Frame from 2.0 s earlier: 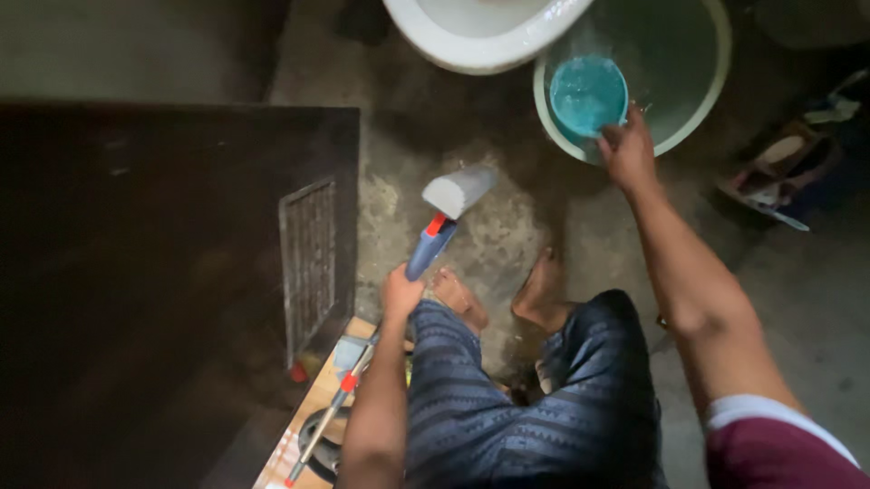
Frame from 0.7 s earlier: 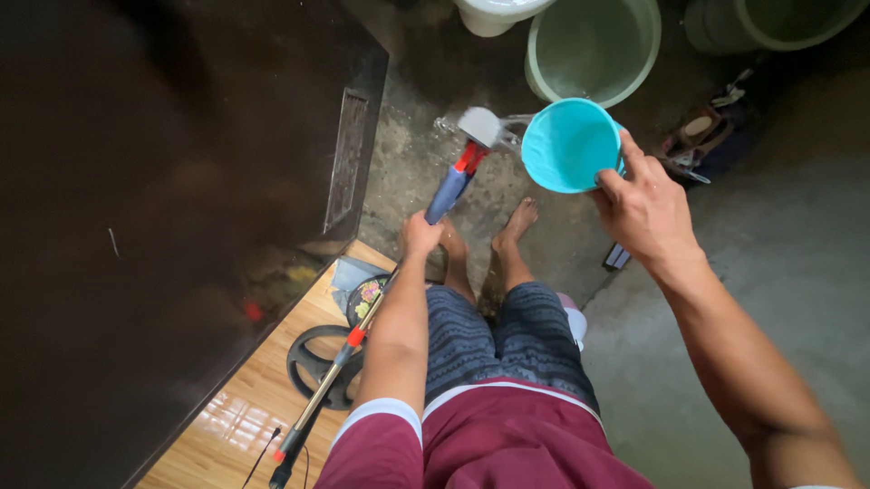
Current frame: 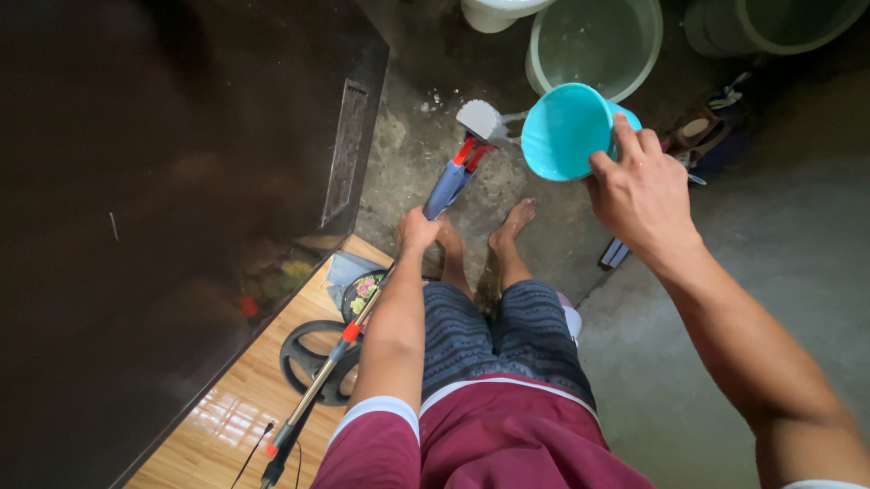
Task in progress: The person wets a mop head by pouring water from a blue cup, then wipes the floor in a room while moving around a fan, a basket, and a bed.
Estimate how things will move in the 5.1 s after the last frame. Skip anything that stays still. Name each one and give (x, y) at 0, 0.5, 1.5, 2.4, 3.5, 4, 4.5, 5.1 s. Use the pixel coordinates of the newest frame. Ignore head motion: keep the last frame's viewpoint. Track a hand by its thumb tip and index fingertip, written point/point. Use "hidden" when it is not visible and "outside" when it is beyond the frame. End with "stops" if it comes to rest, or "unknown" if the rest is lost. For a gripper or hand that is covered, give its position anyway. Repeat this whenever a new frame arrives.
blue and orange sponge mop: (444, 189) (445, 189) (470, 199) (449, 225) (463, 208) (454, 200) (462, 207) (431, 162)
blue plastic cup: (572, 132) (571, 115) (589, 42) (589, 42) (589, 42) (589, 42) (589, 42) (591, 33)
left hand: (440, 217)/(431, 210) (440, 211)/(429, 208) (475, 191)/(479, 195) (454, 208)/(457, 218) (471, 188)/(470, 195) (457, 189)/(449, 195) (466, 196)/(456, 202) (441, 176)/(423, 167)
right hand: (591, 182)/(602, 166) (591, 171)/(599, 152) (476, 183)/(481, 174) (432, 307)/(448, 294) (446, 248)/(450, 250) (445, 384)/(461, 380) (451, 230)/(471, 211) (591, 62)/(587, 70)

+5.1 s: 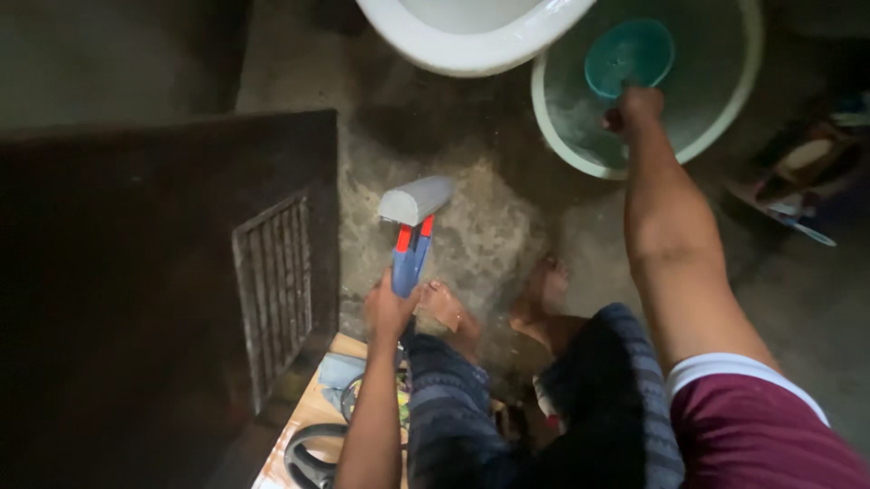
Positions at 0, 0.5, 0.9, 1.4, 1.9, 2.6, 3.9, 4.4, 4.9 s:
blue and orange sponge mop: (406, 265) (414, 281) (424, 322) (417, 364) (428, 372) (420, 414) (425, 390) stops
blue plastic cup: (629, 60) (607, 101) (584, 355) outside outside outside outside outside outside
left hand: (422, 286)/(397, 271) (422, 290)/(399, 278) (428, 353)/(401, 329) (423, 396)/(396, 369) (428, 404)/(402, 371) (430, 435)/(408, 414) (427, 422)/(405, 382) stops
right hand: (629, 78)/(624, 87) (622, 128)/(615, 119) (601, 289)/(613, 242) (609, 423)/(688, 338) (634, 465)/(730, 385) outside/(763, 449) outside outside outside

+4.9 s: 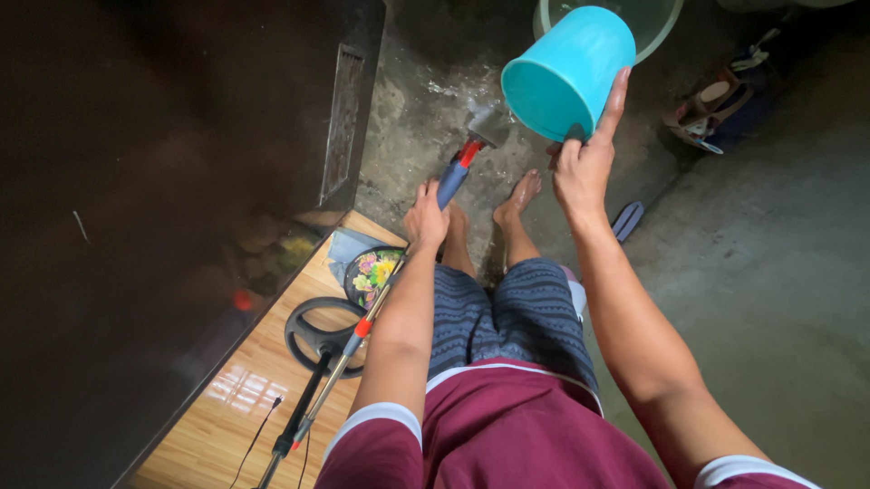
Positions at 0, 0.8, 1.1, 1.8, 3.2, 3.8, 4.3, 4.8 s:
blue and orange sponge mop: (450, 183) (441, 175) (443, 164) (440, 178) (439, 330) (303, 340) (162, 474) (70, 418)
blue plastic cup: (568, 75) (615, 46) (568, 28) (612, 22) (564, 36) (564, 36) hidden hidden
left hand: (448, 205)/(435, 177) (446, 187)/(434, 163) (451, 183)/(431, 158) (441, 194)/(426, 173) (422, 385)/(404, 377) (303, 371)/(308, 361) outside outside
right hand: (580, 145)/(632, 73) (618, 83)/(659, 45) (579, 94)/(623, 23) (610, 66)/(655, 46) (592, 240)/(592, 221) (412, 324)/(422, 317) (255, 364)/(263, 368) (192, 366)/(191, 357)

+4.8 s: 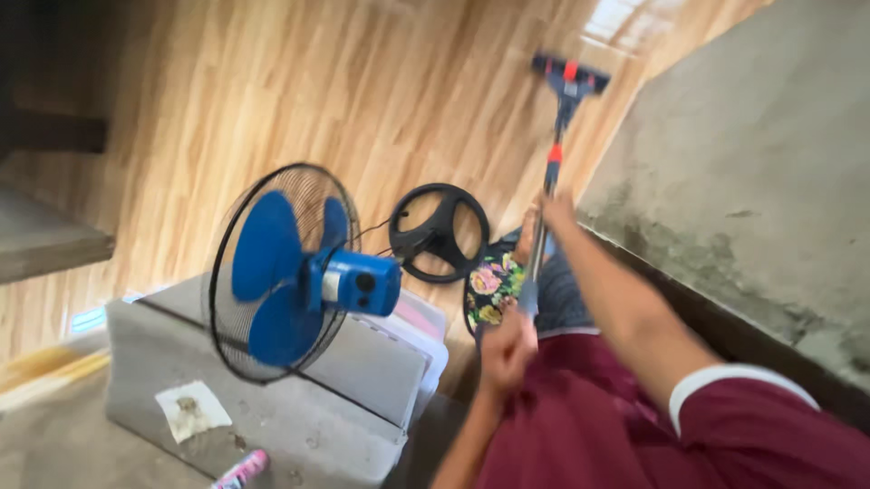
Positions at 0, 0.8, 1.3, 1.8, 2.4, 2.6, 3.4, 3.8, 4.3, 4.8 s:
blue and orange sponge mop: (557, 143) outside outside outside outside outside outside outside outside outside
left hand: (526, 338)/(528, 339) (514, 10)/(491, 42) outside outside outside outside outside outside outside outside
right hand: (540, 201)/(543, 195) (552, 40)/(554, 29) outside outside outside outside outside outside outside outside

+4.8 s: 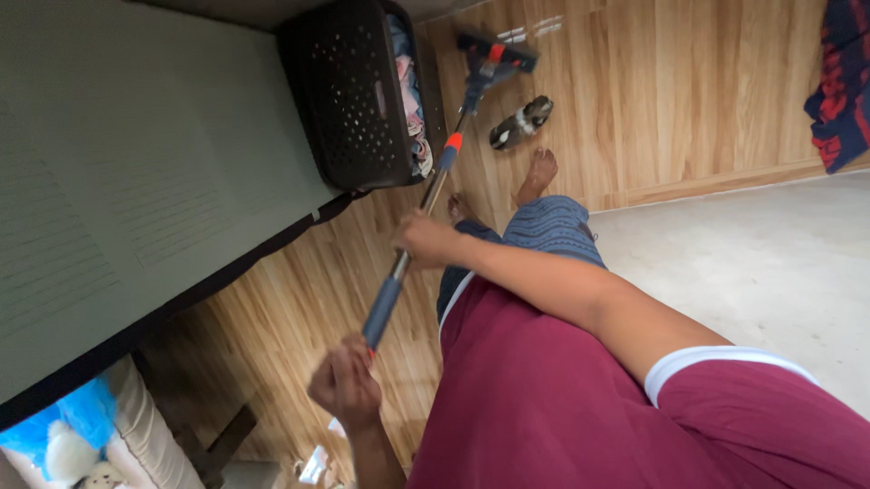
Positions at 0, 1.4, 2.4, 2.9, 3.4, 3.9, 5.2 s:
blue and orange sponge mop: (454, 141) (589, 232) (433, 399) (388, 377) (347, 412) (377, 411) (243, 428)
left hand: (335, 349)/(359, 369) (516, 291)/(522, 293) (413, 400)/(416, 386) (390, 357)/(395, 356) (346, 395)/(354, 391) (367, 380)/(369, 381) (203, 415)/(206, 414)
right hand: (411, 262)/(406, 252) (553, 275)/(556, 277) outside outside outside (260, 483)/(269, 487) outside/(120, 482)

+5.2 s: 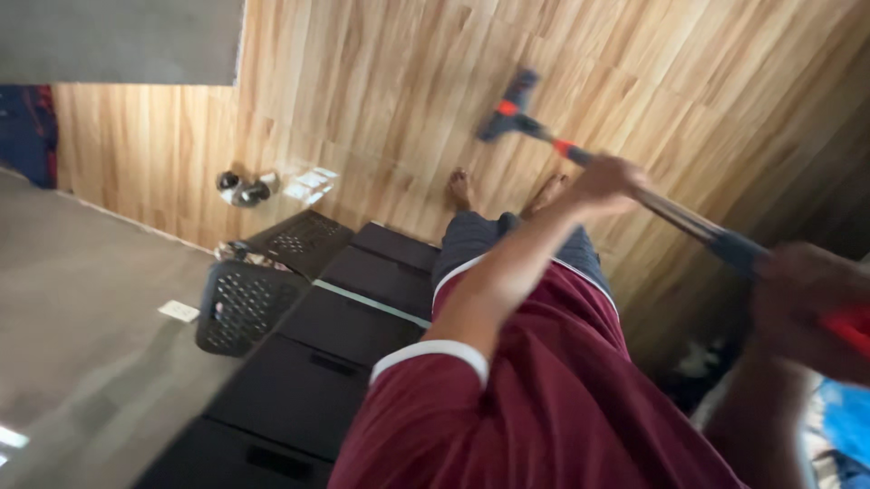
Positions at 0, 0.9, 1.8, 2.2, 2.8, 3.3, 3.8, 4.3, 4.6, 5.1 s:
blue and orange sponge mop: (563, 148) (633, 192) (726, 189) (644, 92) outside outside outside outside (680, 67) (414, 185)
left hand: (642, 197)/(637, 195) (605, 246)/(611, 225) (532, 184)/(537, 169) (535, 95)/(537, 96) (653, 157)/(641, 146) (858, 35)/(860, 14) (636, 30)/(633, 17) outside (755, 51)/(744, 54) (471, 160)/(461, 161)
right hand: (775, 291)/(779, 267) (563, 361)/(594, 358) (529, 165)/(532, 158) (369, 78)/(392, 91) (802, 98)/(799, 107) outside outside outside outside (549, 154)/(548, 168)

